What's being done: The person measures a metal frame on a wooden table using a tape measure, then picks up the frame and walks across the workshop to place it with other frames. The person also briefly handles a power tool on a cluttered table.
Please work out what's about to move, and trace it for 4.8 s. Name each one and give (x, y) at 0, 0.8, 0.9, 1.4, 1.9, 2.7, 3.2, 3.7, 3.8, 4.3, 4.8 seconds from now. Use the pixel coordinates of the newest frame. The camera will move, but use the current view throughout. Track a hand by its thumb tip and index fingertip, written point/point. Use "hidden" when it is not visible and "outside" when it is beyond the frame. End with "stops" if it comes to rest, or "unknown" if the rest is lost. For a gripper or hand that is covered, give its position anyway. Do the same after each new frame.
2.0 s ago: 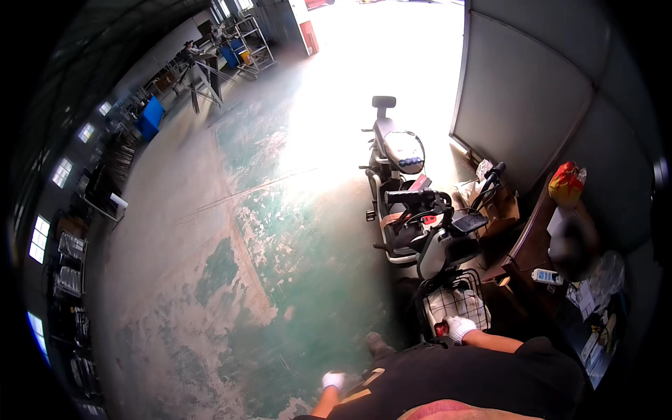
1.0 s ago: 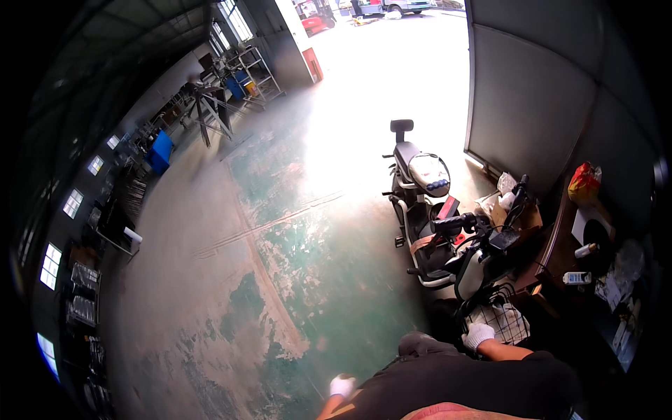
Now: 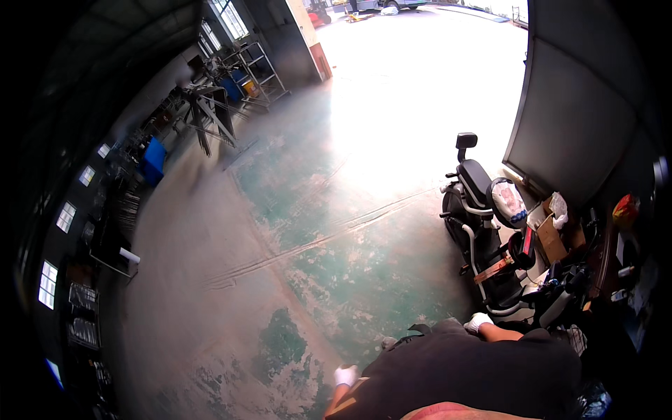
left hand: (356, 367)/(351, 366) (271, 337)/(272, 338) (262, 326)/(263, 328) (213, 303)/(212, 303) (196, 287)/(196, 289) (165, 254)/(165, 255) (161, 230)/(163, 231) (155, 210)/(156, 212) (154, 207)/(154, 208) (156, 188)/(157, 190) (155, 177)/(156, 179)
right hand: (465, 327)/(472, 324) (332, 257)/(338, 258) (304, 243)/(312, 243) (272, 257)/(282, 257) (228, 230)/(234, 231) (204, 225)/(208, 226) (171, 191)/(174, 191) (183, 188)/(185, 190) (187, 190)/(191, 191) (167, 161)/(170, 161) (179, 163)/(180, 164)

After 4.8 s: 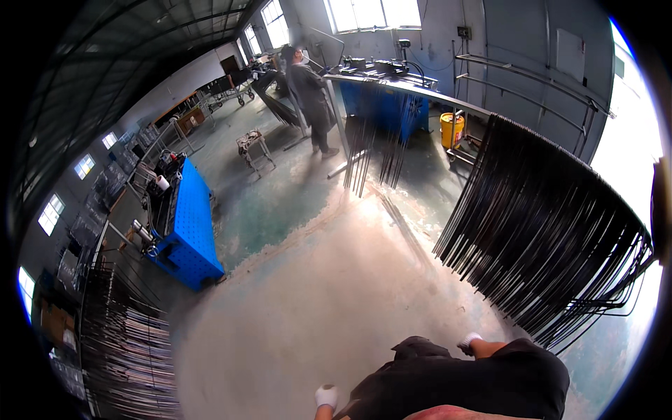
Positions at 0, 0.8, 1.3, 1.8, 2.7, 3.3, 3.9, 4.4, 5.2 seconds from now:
left hand: (335, 387)/(333, 386) (270, 286)/(272, 287) (235, 232)/(236, 233) (235, 201)/(237, 202) (223, 163)/(224, 164) (223, 149)/(224, 150) (218, 144)/(219, 144) (218, 138)/(219, 138) (223, 126)/(224, 126)
right hand: (458, 347)/(461, 352) (288, 208)/(292, 209) (326, 251)/(332, 254) (259, 170)/(263, 173) (259, 181)/(264, 183) (240, 145)/(242, 148) (240, 154)/(244, 156) (242, 139)/(244, 141) (242, 134)/(245, 135)

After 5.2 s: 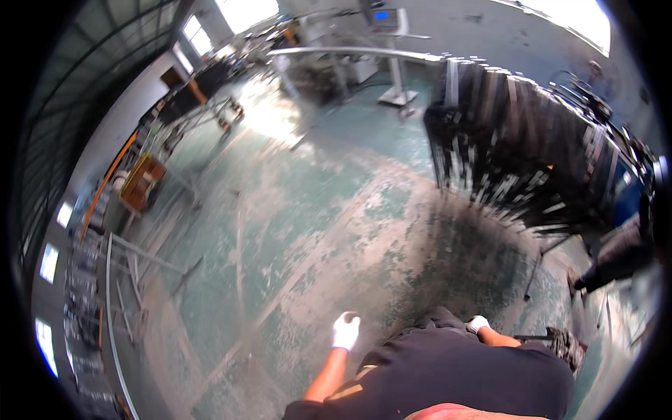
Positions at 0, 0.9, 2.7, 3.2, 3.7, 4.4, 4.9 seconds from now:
left hand: (355, 317)/(354, 313) (268, 254)/(269, 255) (234, 113)/(235, 114) (240, 94)/(241, 95) (240, 84)/(241, 85) (235, 82)/(236, 84) (228, 88)/(229, 89)
right hand: (459, 326)/(464, 324) (299, 193)/(304, 194) (278, 128)/(283, 130) (267, 83)/(270, 84) (280, 100)/(282, 102) (268, 80)/(269, 81) (253, 85)/(254, 86)

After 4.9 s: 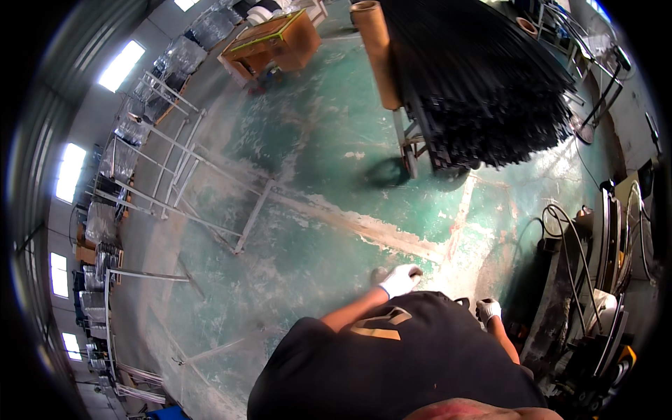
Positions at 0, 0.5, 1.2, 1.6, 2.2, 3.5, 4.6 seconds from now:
silver tape measure: hidden hidden hidden (284, 15) (284, 15) (284, 15) (266, 25)
left hand: (419, 277)/(419, 273) (342, 222)/(344, 221) (298, 138)/(300, 139) (284, 87)/(286, 88) (290, 57)/(291, 58) (280, 21)/(279, 22) (272, 30)/(270, 30)
right hand: (478, 302)/(477, 303) (437, 269)/(441, 272) (357, 124)/(362, 126) (362, 112)/(366, 115) (349, 66)/(351, 67) (294, 13)/(294, 13) (275, 24)/(271, 24)

